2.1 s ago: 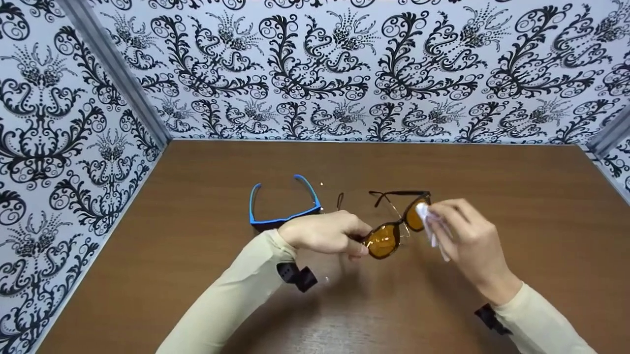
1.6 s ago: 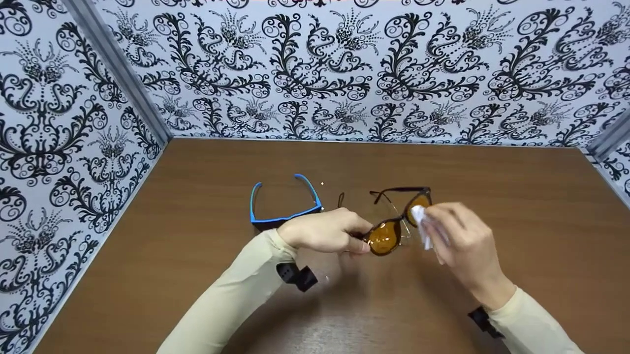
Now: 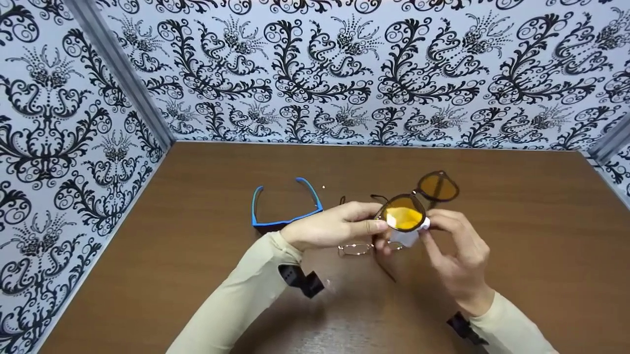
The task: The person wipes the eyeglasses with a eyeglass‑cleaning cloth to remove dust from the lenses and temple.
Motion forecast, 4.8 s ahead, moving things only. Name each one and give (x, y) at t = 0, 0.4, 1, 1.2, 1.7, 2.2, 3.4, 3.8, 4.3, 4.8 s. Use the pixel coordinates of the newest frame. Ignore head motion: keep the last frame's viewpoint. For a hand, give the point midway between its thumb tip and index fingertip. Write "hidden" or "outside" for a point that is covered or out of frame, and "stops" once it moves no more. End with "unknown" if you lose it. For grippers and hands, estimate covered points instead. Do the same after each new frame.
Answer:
brown sunglasses with amber lenses: (417, 194) (418, 195) (412, 199) (411, 197) (413, 200) (413, 206) (418, 212) (417, 212) (415, 215) (419, 218)
white cleaning cloth: (406, 230) (404, 228) (397, 221) (391, 215) (391, 214) (393, 213) (387, 223) (396, 222) (396, 226) (399, 227)
left hand: (391, 234) (391, 232) (387, 242) (388, 243) (387, 247) (384, 249) (389, 251) (389, 254) stops
right hand: (425, 227) (420, 219) (404, 212) (396, 219) (400, 218) (405, 217) (400, 227) (409, 225) stops

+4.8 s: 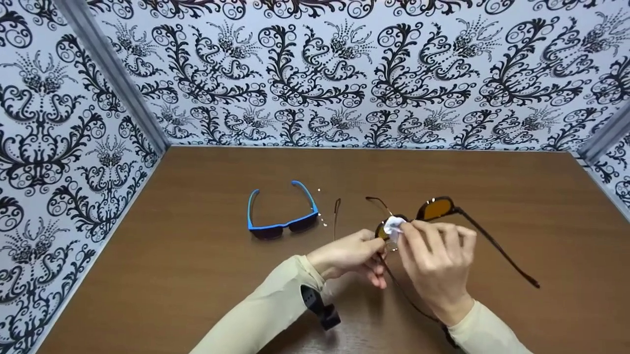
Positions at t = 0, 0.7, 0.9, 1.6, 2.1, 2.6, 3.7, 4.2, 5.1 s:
brown sunglasses with amber lenses: (413, 219) (412, 211) (410, 215) (404, 216) (402, 214) (403, 213) (405, 214) (405, 212) (385, 192)
white cleaning cloth: (394, 228) (386, 227) (395, 248) (422, 206) (424, 198) (432, 201) (438, 209) stops
left hand: (387, 257) (387, 250) (385, 250) (380, 253) (382, 252) (382, 253) (383, 255) (383, 255) (369, 233)
right hand: (404, 230) (394, 229) (397, 239) (429, 211) (434, 202) (437, 199) (439, 199) (439, 200) (456, 192)

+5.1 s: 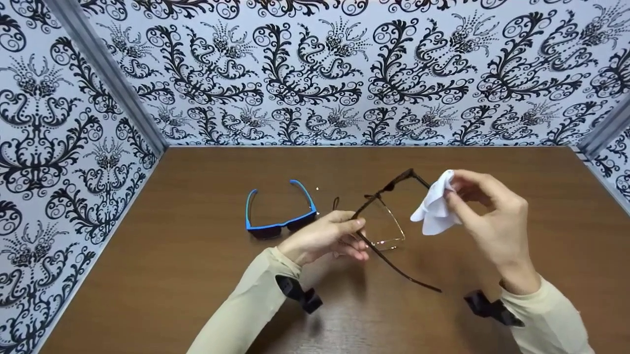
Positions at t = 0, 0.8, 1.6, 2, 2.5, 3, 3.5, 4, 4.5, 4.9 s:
brown sunglasses with amber lenses: (382, 191) (351, 180) (375, 196) (386, 205) (366, 186) (349, 174) (352, 177) (372, 191) (386, 205) (386, 208)
white cleaning cloth: (436, 206) (449, 249) (425, 221) (423, 209) (427, 222) (432, 240) (429, 238) (425, 230) (421, 220) (423, 231)
left hand: (367, 232) (334, 215) (353, 233) (361, 239) (350, 220) (334, 207) (337, 211) (350, 226) (361, 239) (359, 236)
right hand: (453, 190) (452, 227) (430, 203) (430, 195) (431, 213) (435, 231) (435, 228) (433, 215) (430, 206) (432, 217)

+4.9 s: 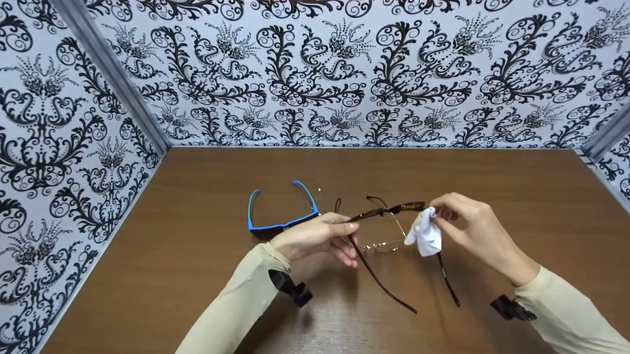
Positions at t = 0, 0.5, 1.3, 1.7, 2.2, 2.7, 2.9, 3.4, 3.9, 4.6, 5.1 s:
brown sunglasses with amber lenses: (388, 209) (371, 196) (366, 192) (380, 194) (393, 199) (387, 194) (381, 189) (369, 184) (370, 184) (377, 180) (387, 175)
white cleaning cloth: (425, 233) (432, 256) (404, 262) (382, 252) (376, 225) (384, 232) (391, 243) (424, 250) (423, 251) (388, 245) (376, 235)
left hand: (361, 237) (349, 223) (350, 220) (366, 224) (376, 226) (374, 224) (366, 220) (350, 214) (353, 215) (366, 219) (374, 218)
right hand: (435, 218) (439, 238) (411, 247) (391, 239) (381, 225) (387, 233) (398, 239) (435, 240) (437, 239) (394, 231) (374, 221)

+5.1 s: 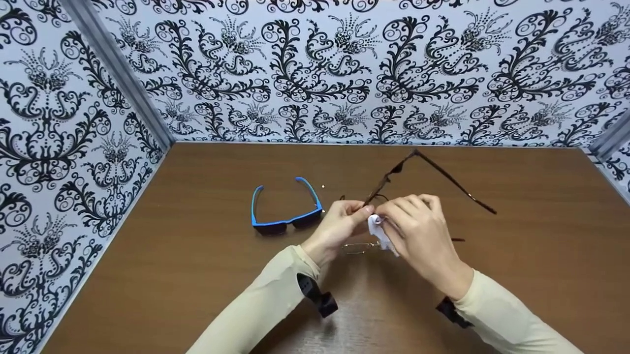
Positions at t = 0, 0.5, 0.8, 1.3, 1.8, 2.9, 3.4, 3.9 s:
brown sunglasses with amber lenses: (392, 172) (392, 178) (386, 177) (385, 167) (429, 162) (466, 245) (462, 246) (461, 246)
white cleaning cloth: (381, 233) (393, 244) (421, 258) (462, 252) (467, 261) (473, 268) (473, 270) (472, 264)
left hand: (378, 216) (378, 217) (372, 215) (369, 202) (403, 186) (437, 230) (432, 240) (425, 237)
right hand: (379, 219) (390, 231) (416, 246) (462, 243) (473, 248) (488, 256) (484, 254) (483, 250)

